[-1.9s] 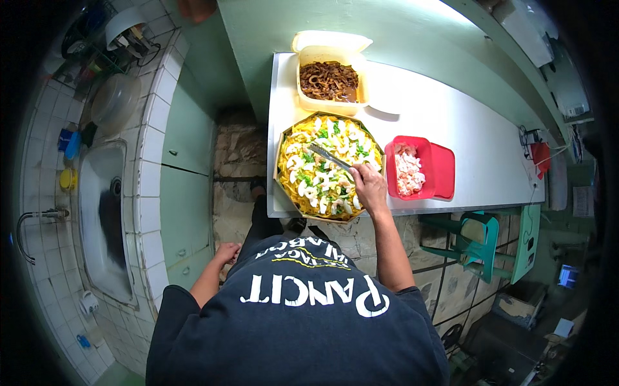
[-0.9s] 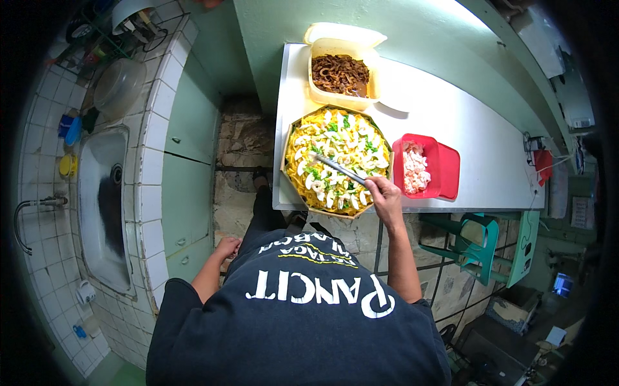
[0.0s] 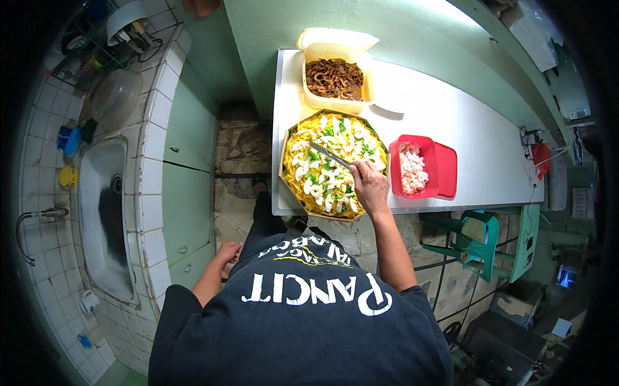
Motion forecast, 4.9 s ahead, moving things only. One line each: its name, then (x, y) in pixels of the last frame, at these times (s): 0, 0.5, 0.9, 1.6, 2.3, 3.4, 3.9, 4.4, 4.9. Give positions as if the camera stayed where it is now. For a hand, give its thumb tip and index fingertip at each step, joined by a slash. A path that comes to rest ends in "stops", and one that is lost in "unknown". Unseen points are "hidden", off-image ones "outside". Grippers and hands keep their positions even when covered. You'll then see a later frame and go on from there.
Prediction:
metal tongs: (333, 157) (335, 156) (406, 154) (368, 140) (442, 163) (431, 173) (399, 162) (421, 158) (455, 173)
red ice cream tub lid: (444, 171) (444, 171) (444, 171) (444, 171) (444, 171) (444, 171) (444, 171) (444, 171) (433, 164)
left hand: (242, 242)/(238, 250) (243, 242)/(239, 251) (242, 241)/(238, 249) (239, 243)/(235, 250) (237, 241)/(234, 246) (238, 238)/(234, 244) (239, 237)/(236, 247) (237, 236)/(237, 245) (268, 188)/(262, 198)
right hand: (353, 167)/(355, 167) (357, 169)/(358, 169) (414, 174)/(415, 171) (385, 158)/(385, 157) (447, 182)/(448, 181) (438, 184)/(442, 187) (412, 183)/(415, 176) (431, 180)/(432, 178) (447, 192)/(450, 191)

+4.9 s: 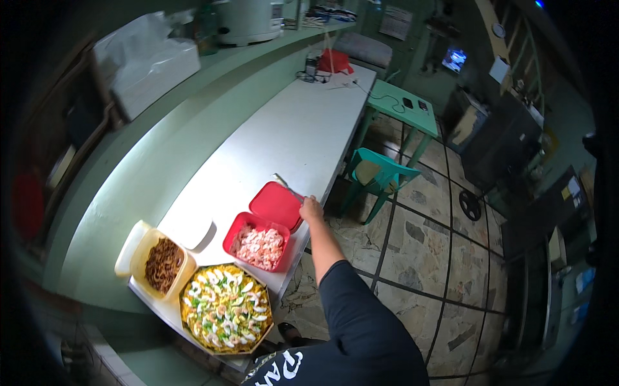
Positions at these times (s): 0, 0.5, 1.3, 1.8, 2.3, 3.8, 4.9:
metal tongs: (291, 189) (306, 177) (260, 287) (262, 269) (249, 275) (245, 277) (246, 268)
red ice cream tub lid: (277, 206) (274, 202) (257, 241) (260, 229) stops
left hand: (236, 352)/(243, 360) (236, 361)/(241, 368) outside outside outside outside outside
right hand: (305, 205)/(306, 201) (303, 193)/(309, 193) (277, 272)/(264, 267) (283, 258)/(266, 254) (267, 278)/(267, 270) (262, 279)/(257, 270) (262, 269)/(261, 262)

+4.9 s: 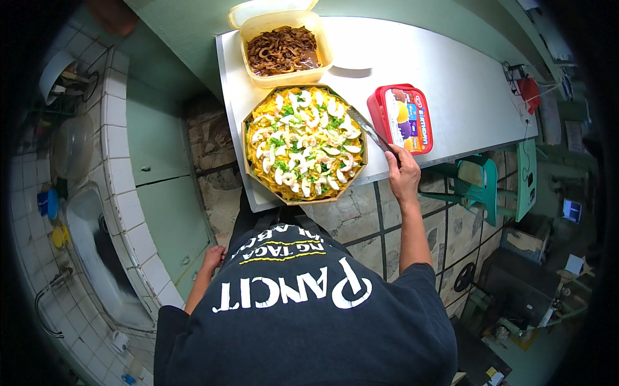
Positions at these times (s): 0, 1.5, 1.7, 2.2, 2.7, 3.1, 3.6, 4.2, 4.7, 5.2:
metal tongs: (374, 134) (361, 167) (357, 166) (328, 172) (321, 160) (331, 162) (326, 168) (345, 168) (337, 167) (340, 168)
right hand: (389, 152)/(391, 146) (386, 181)/(387, 179) (377, 182)/(379, 177) (350, 184)/(355, 180) (348, 173)/(350, 170) (354, 177)/(356, 171) (347, 181)/(351, 176) (366, 182)/(370, 179) (359, 181)/(362, 178) (364, 181)/(365, 177)

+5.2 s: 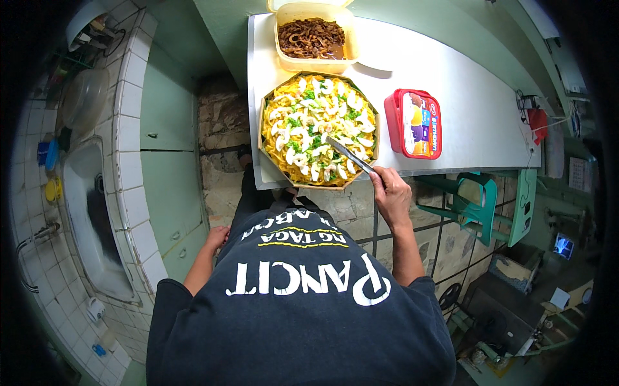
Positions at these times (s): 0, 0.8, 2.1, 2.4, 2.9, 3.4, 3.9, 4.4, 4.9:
metal tongs: (352, 156) (360, 188) (335, 172) (331, 177) (332, 172) (328, 149) (341, 158) (351, 143) (332, 131)
right hand: (374, 173)/(376, 169) (383, 203)/(385, 200) (357, 190)/(360, 182) (354, 194)/(358, 184) (356, 187)/(359, 179) (349, 166)/(353, 162) (365, 171)/(367, 170) (369, 158)/(372, 156) (350, 145)/(354, 143)

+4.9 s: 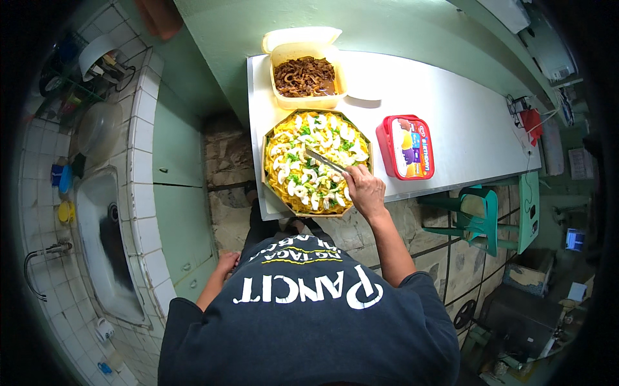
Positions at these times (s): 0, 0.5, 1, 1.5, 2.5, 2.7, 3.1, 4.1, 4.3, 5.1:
metal tongs: (328, 162) (391, 138) (357, 129) (272, 84) (213, 145) (267, 103) (349, 75) (309, 66) (308, 66) (352, 144)
left hand: (238, 251)/(239, 258) (239, 250)/(239, 258) (242, 242)/(241, 242) (224, 252)/(226, 255) (193, 245)/(203, 244) (212, 250)/(220, 247) (219, 251)/(221, 249) (225, 241)/(227, 243) (215, 232)/(218, 235) (213, 218)/(215, 220)
right hand: (345, 174)/(349, 172) (407, 162)/(405, 160) (377, 150)/(371, 151) (296, 105)/(291, 106) (225, 154)/(224, 160) (280, 123)/(273, 124) (363, 98)/(360, 98) (318, 66)/(319, 65) (317, 69)/(316, 65) (363, 164)/(367, 164)

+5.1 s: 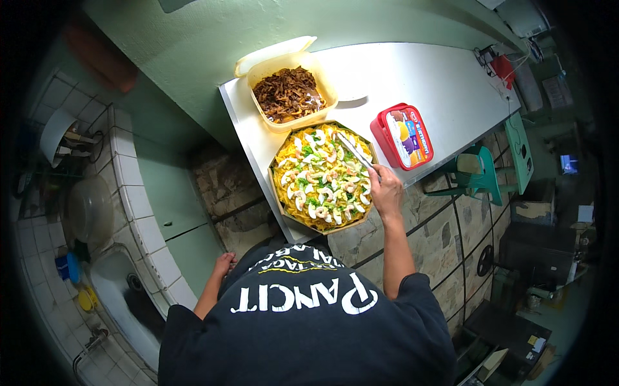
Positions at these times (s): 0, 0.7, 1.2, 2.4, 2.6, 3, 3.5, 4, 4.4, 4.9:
metal tongs: (356, 152) (326, 88) (321, 96) (347, 101) (321, 101) (321, 104) (314, 99) (331, 110) (325, 178) (312, 109)
left hand: (233, 253)/(235, 254) (233, 259)/(234, 258) (235, 268)/(235, 266) (236, 266)/(237, 267) (236, 263)/(237, 264) (237, 266)/(239, 266) (233, 263)/(235, 262) stops
right hand: (373, 169)/(375, 168) (339, 96)/(344, 97) (337, 100)/(342, 100) (364, 109)/(368, 112) (338, 93)/(343, 95) (333, 92)/(336, 94) (326, 95)/(333, 95) (354, 118)/(356, 122) (351, 184)/(352, 182) (334, 116)/(338, 114)

